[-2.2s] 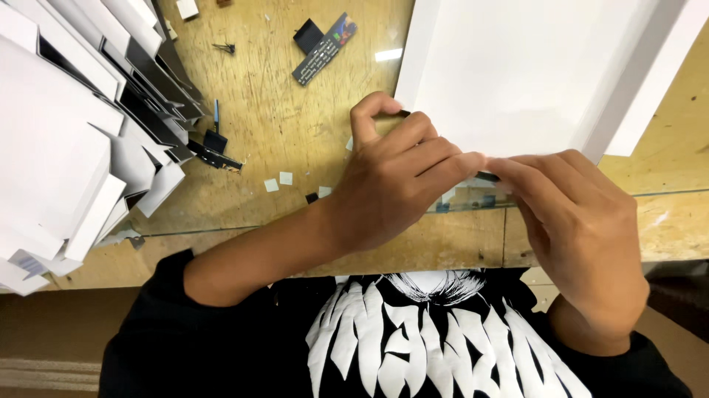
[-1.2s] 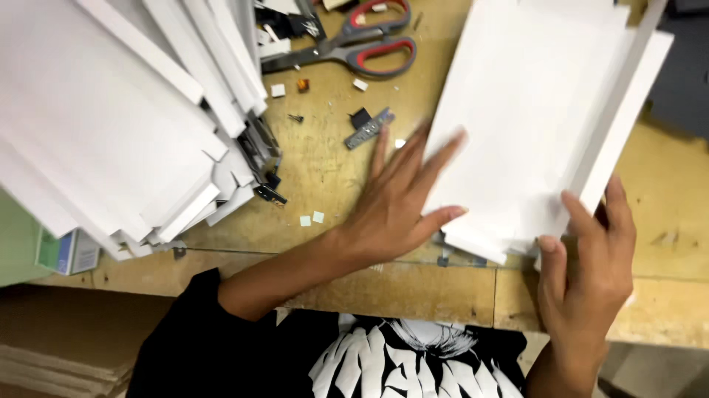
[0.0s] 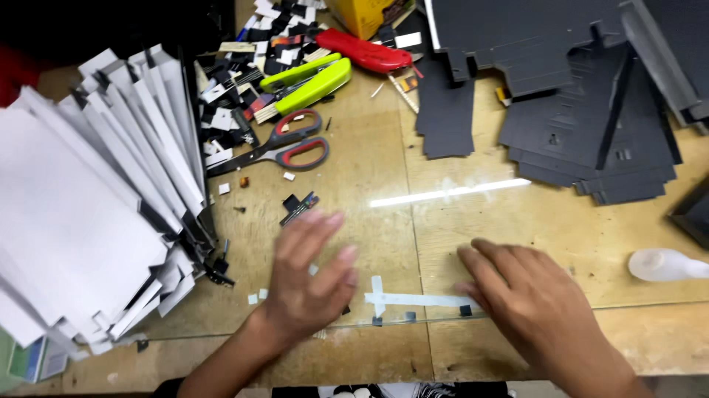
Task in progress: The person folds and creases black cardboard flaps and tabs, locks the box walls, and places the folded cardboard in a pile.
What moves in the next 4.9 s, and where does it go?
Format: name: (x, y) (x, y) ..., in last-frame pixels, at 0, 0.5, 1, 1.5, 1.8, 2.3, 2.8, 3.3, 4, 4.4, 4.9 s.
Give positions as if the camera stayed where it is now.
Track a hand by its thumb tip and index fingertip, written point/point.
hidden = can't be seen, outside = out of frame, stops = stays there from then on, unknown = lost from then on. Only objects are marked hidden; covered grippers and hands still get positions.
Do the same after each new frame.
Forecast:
black-and-white die-cut cardboard box blank: (521, 28) (521, 28) (483, 70) (486, 77) (486, 79) (481, 83) (476, 83) (426, 84) (347, 227) (375, 318) (340, 358)
left hand: (351, 259)/(348, 247) (384, 294)/(392, 262) (390, 287)/(397, 261) (391, 288)/(399, 266) (376, 280)/(400, 271) (373, 276)/(400, 269) (373, 277)/(399, 270) (377, 276)/(396, 265) (342, 241)/(333, 233) (336, 293)/(315, 287) (363, 288)/(388, 273)
right hand: (458, 290)/(465, 253) (498, 99)/(560, 49) (512, 82)/(562, 54) (521, 82)/(559, 76) (523, 78)/(562, 77) (511, 88)/(558, 70) (521, 83)/(558, 70) (546, 82)/(558, 56) (461, 394)/(498, 327) (527, 270)/(575, 228) (463, 389)/outside

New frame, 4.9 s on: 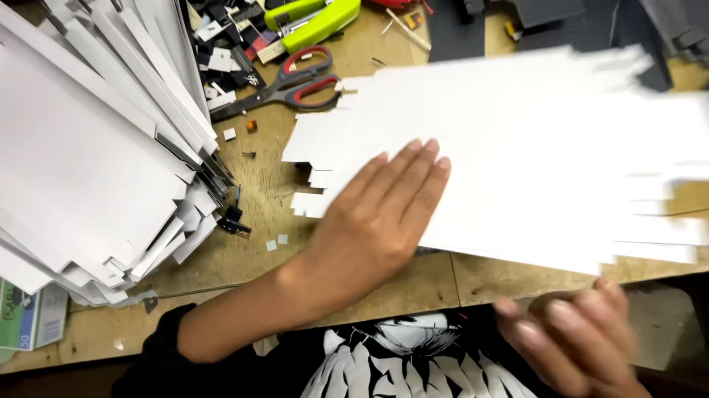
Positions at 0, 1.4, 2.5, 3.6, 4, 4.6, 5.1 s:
black-and-white die-cut cardboard box blank: (498, 160) (460, 150) (456, 165) (453, 179) (448, 168) (459, 176) (454, 172)
left hand: (413, 196)/(448, 169) (424, 174)/(424, 123) (422, 205)/(424, 210) (393, 185)/(424, 148) (404, 206)/(403, 180) (424, 225)/(428, 227) (441, 206)/(455, 183)
right hand: (510, 287)/(543, 316) (499, 160)/(509, 117) (484, 226)/(478, 219) (491, 184)/(499, 151) (499, 245)/(519, 205) (462, 243)/(460, 240) (461, 232)/(460, 207)

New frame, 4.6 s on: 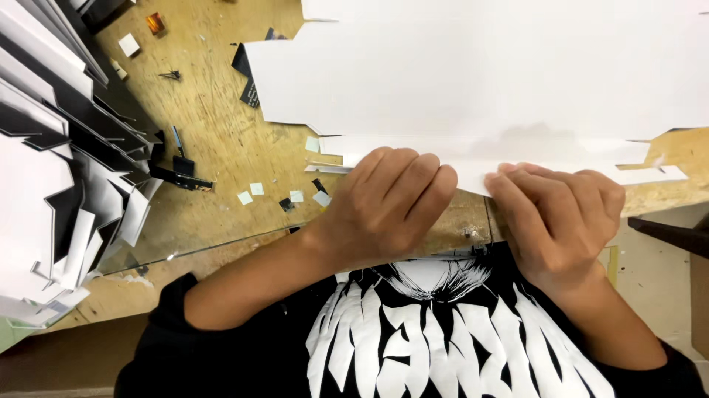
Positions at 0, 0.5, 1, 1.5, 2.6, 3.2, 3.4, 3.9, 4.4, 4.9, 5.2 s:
black-and-white die-cut cardboard box blank: (498, 72) (489, 59) (474, 43) (480, 52) (471, 54) (465, 67) (472, 74) (493, 83) (472, 80) (445, 124) (438, 75)
left hand: (437, 174)/(444, 171) (465, 123)/(490, 84) (434, 109)/(452, 77) (397, 90)/(464, 66) (435, 121)/(436, 133) (412, 154)/(403, 172) (401, 178)/(417, 161) (414, 210)/(406, 165) (377, 218)/(375, 211) (377, 219)/(370, 165) (397, 218)/(389, 163)
right hand: (497, 176)/(493, 172) (497, 161)/(496, 115) (479, 127)/(486, 101) (530, 89)/(534, 41) (493, 116)/(484, 122) (504, 142)/(499, 151) (520, 154)/(499, 160) (496, 200)/(508, 165) (523, 148)/(539, 136) (596, 152)/(680, 23) (538, 137)/outside

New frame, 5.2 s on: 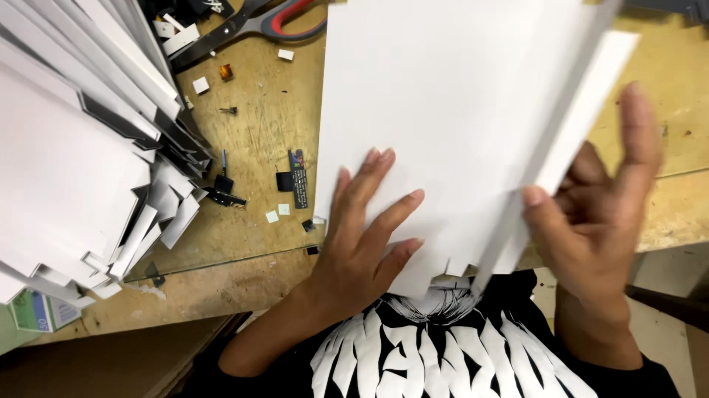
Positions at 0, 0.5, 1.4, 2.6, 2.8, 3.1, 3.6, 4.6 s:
black-and-white die-cut cardboard box blank: (454, 127) (435, 137) (456, 127) (471, 124) (469, 115) (466, 142) (467, 146) (466, 132)
left hand: (415, 237)/(412, 190) (388, 191)/(402, 233) (403, 280)/(355, 198) (456, 141)/(476, 82) (395, 126)/(393, 68) (439, 201)/(444, 190) (431, 213)/(436, 214) (454, 189)/(441, 136)
right hand: (529, 181)/(643, 97) (466, 259)/(516, 175) (479, 206)/(459, 179) (492, 118)/(486, 84) (577, 111)/(570, 72) (496, 202)/(517, 193) (495, 231)/(492, 232) (452, 181)/(460, 142)

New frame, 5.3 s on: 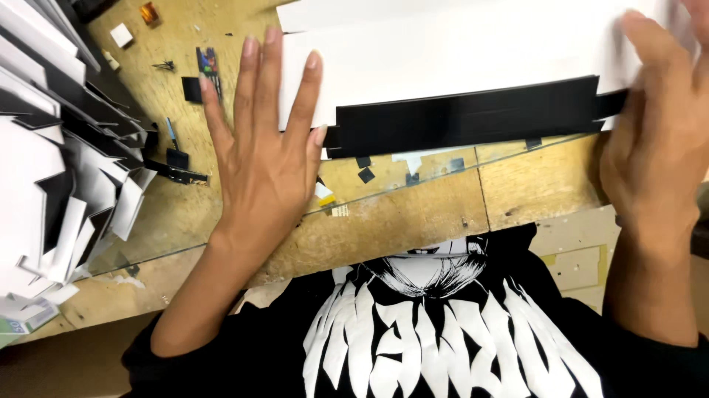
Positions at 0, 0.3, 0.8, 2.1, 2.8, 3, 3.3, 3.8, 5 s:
black-and-white die-cut cardboard box blank: (465, 61) (454, 60) (458, 81) (452, 47) (453, 61) (461, 57) (453, 45) (456, 64) (456, 67)
left hand: (313, 118)/(311, 56) (422, 162)/(418, 128) (426, 175)/(431, 171) (443, 124)/(440, 111) (302, 109)/(368, 72) (400, 149)/(408, 121) (417, 117)/(425, 120) (429, 151)/(439, 139) (419, 189)/(426, 155)

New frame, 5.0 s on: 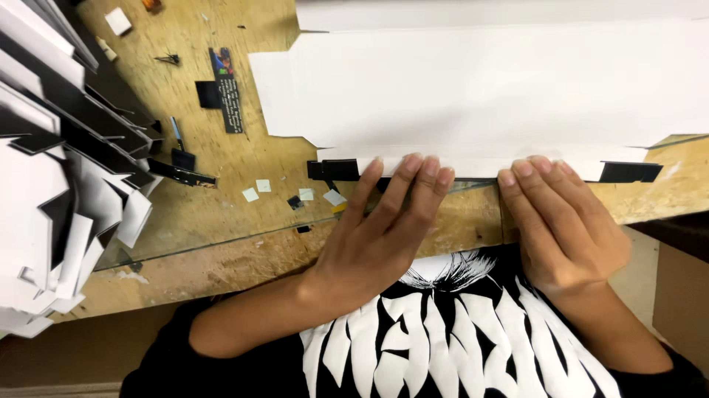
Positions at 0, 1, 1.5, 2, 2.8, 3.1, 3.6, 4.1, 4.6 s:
black-and-white die-cut cardboard box blank: (487, 83) (505, 95) (513, 106) (499, 63) (492, 15) (493, 0) (478, 52) (476, 31) (463, 50)
left hand: (435, 204)/(446, 173) (388, 220)/(367, 173) (399, 320)/(377, 270) (439, 260)/(442, 165) (432, 121)/(454, 80) (455, 124)/(446, 38) (416, 164)/(414, 180) (418, 115)/(432, 106) (417, 133)/(429, 143)
right hand: (513, 179)/(506, 171) (555, 184)/(559, 166) (634, 195)/(607, 196) unknown

